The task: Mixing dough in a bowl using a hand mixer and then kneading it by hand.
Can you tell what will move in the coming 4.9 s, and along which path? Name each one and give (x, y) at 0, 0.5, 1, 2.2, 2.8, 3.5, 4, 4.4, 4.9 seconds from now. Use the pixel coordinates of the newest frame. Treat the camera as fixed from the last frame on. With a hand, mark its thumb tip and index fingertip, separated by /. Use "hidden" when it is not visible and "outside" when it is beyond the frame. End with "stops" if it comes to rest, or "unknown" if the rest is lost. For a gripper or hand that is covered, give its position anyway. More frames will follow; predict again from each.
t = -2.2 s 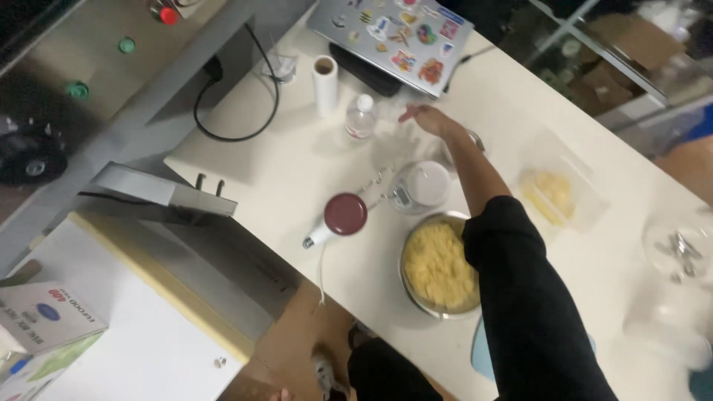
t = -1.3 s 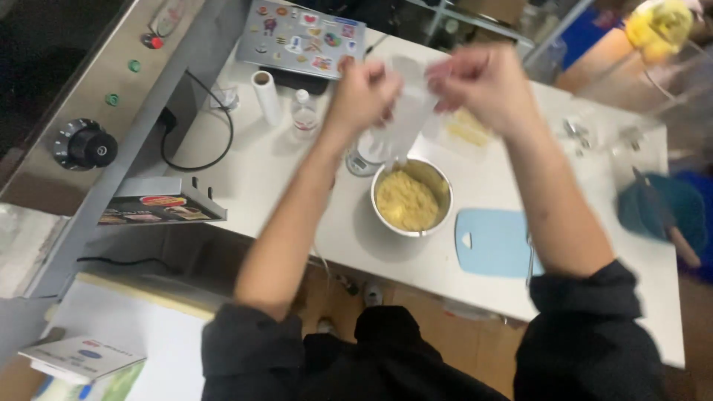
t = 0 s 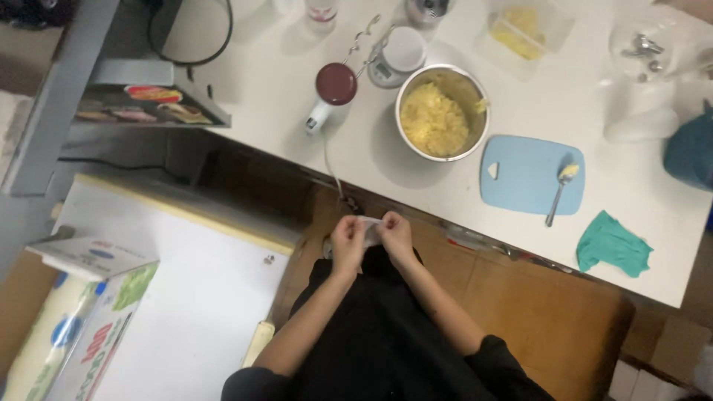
yellow dough: (435, 120) (435, 120) (435, 120) (435, 120) (435, 120) (435, 120) (435, 120) (420, 115) (425, 110)
left hand: (359, 219)/(361, 224) (392, 226)/(378, 234) (436, 227)/(416, 233) (482, 240)/(462, 240) (505, 261)/(495, 257) (386, 142)/(384, 143) (385, 141)/(384, 142) (385, 135)/(382, 136) (396, 115)/(395, 119)
right hand: (374, 225)/(380, 226) (411, 190)/(392, 189) (419, 159)/(408, 155) (528, 108)/(513, 67) (612, 116)/(619, 83) (451, 134)/(471, 95) (465, 115)/(468, 101) (444, 122)/(435, 127) (399, 133)/(400, 127)

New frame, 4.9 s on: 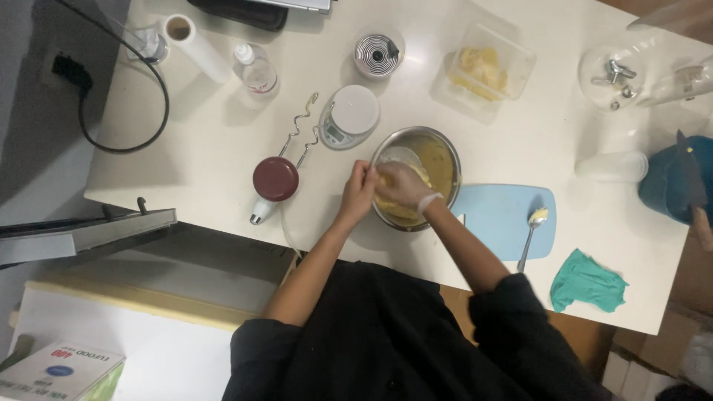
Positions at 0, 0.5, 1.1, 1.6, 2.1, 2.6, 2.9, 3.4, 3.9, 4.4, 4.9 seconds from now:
left hand: (373, 169)/(372, 170) (377, 174)/(376, 178) (365, 180)/(366, 187) stops
right hand: (378, 183)/(379, 173) (407, 173)/(411, 184) (406, 189)/(406, 183) (411, 185)/(413, 175) (407, 189)/(412, 173) (412, 172)/(414, 167) (410, 183)/(413, 176) (406, 183)/(406, 181) (408, 184)/(407, 180) (393, 189)/(401, 178) (403, 186)/(405, 177)

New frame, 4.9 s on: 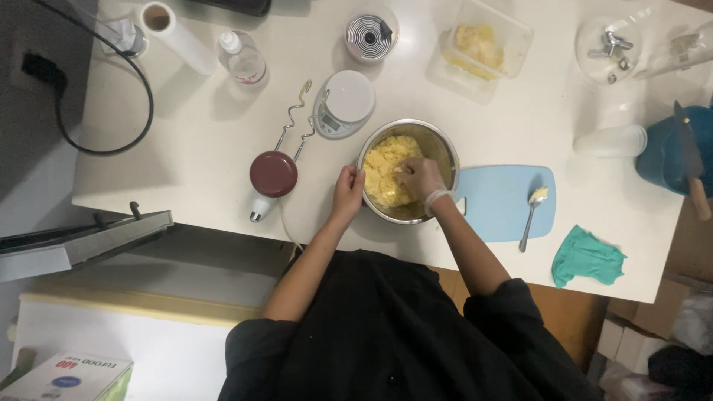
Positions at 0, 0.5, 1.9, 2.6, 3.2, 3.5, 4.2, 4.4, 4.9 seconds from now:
right hand: (397, 173)/(399, 164) (385, 189)/(375, 161) (389, 171)/(386, 167) (389, 178)/(387, 165) (388, 181)/(388, 174) (380, 179)/(387, 178) (392, 177)/(392, 172) (398, 177)/(395, 162) (371, 175)/(380, 164)

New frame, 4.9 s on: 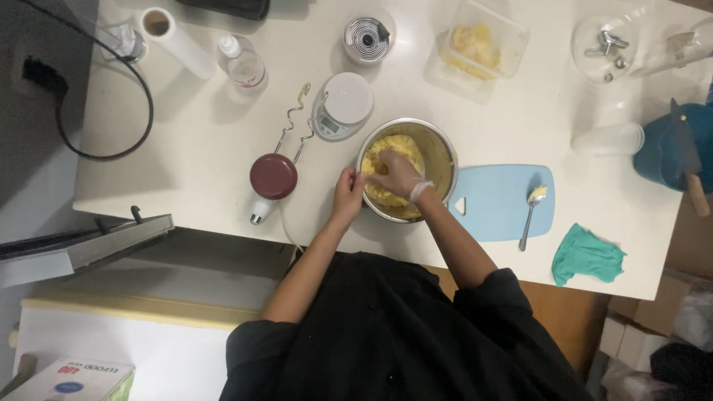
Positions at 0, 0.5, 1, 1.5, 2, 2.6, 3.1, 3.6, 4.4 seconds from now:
left hand: (362, 173)/(361, 179) (360, 172)/(361, 178) (361, 174)/(361, 177) (362, 173)/(361, 178) (361, 172)/(361, 177) (361, 172)/(361, 177) (359, 173)/(359, 177) (360, 171)/(360, 175) (370, 168)/(366, 158)
right hand: (371, 176)/(379, 166) (368, 171)/(374, 165) (374, 177)/(376, 172) (371, 179)/(372, 173) (371, 180)/(374, 175) (380, 175)/(382, 174) (402, 195)/(402, 193) stops

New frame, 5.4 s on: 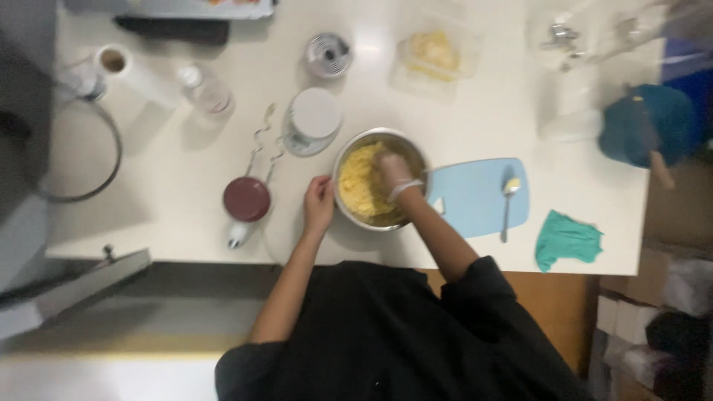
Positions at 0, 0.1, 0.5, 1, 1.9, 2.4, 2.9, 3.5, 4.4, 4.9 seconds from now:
left hand: (331, 182)/(331, 178) (333, 183)/(333, 178) (330, 183)/(331, 180) (330, 183)/(331, 180) (327, 177)/(328, 169) (329, 173)/(332, 163) (326, 172)/(329, 162) (334, 173)/(337, 168) (320, 170)/(323, 165) (323, 169)/(326, 164)
right hand: (378, 168)/(380, 165) (379, 172)/(380, 166) (370, 172)/(374, 169) (376, 172)/(374, 166) (376, 189)/(369, 166) (352, 188)/(355, 183) (376, 191)/(371, 167) (367, 182)/(356, 192) (361, 208)/(354, 201) (348, 210)/(348, 200)

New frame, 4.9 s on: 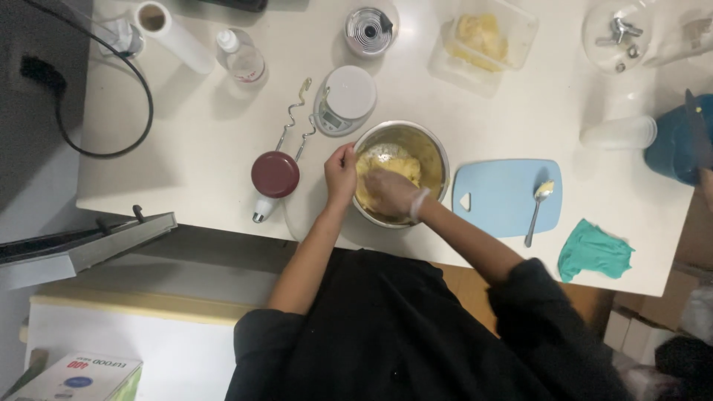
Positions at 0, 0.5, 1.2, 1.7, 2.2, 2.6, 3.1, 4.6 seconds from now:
yellow dough: (385, 180) (384, 179) (375, 167) (380, 174) (386, 185) (389, 178) (378, 173) (383, 177)
left hand: (351, 150)/(354, 145) (356, 149)/(359, 143) (343, 148)/(349, 142) (347, 148)/(350, 143) (354, 149)/(359, 144) (366, 154)/(367, 149) (342, 153)/(349, 148) (353, 157)/(355, 151)
right hand: (371, 195)/(372, 186) (386, 174)/(383, 177) (369, 165)/(375, 157) (383, 162)/(392, 143) (392, 178)/(385, 158) (372, 197)/(376, 172) (392, 172)/(401, 162) (385, 187)/(399, 172)

